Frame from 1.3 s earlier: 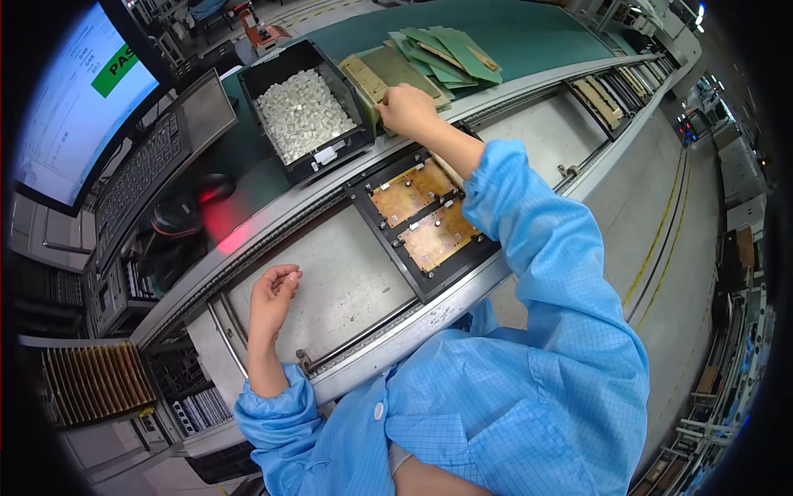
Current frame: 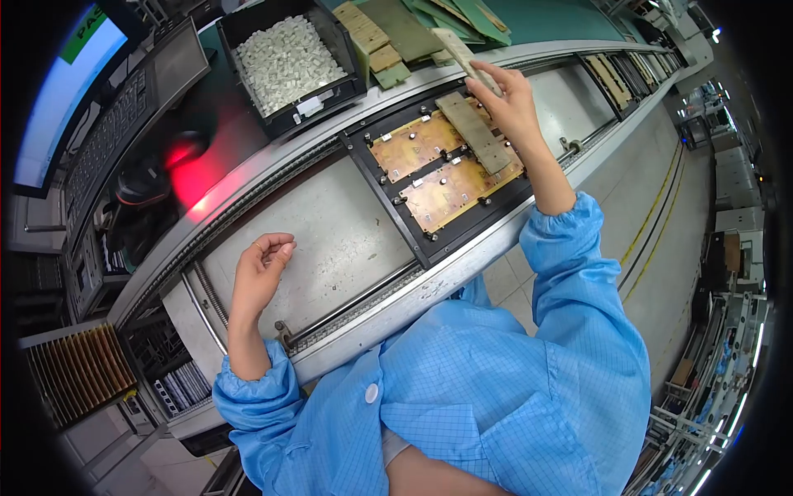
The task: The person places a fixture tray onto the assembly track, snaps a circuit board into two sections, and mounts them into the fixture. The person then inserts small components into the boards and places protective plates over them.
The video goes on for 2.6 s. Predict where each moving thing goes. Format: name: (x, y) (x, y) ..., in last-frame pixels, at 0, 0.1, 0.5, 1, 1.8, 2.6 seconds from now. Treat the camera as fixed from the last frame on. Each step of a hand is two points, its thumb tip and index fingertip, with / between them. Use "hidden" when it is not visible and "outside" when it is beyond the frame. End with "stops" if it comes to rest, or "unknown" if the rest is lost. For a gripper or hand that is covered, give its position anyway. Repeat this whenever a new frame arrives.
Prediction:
narrow beige strip plate: (465, 60) (461, 38) (428, 29) stops
olive green protective plate: (403, 29) (403, 29) (403, 29) (384, 36) (391, 27) (451, 104)
right hand: (468, 83)/(475, 63) (463, 63)/(473, 45) (351, 50)/(364, 62) (420, 32)/(410, 43) (430, 62)/(418, 32) (495, 141)/(480, 134)

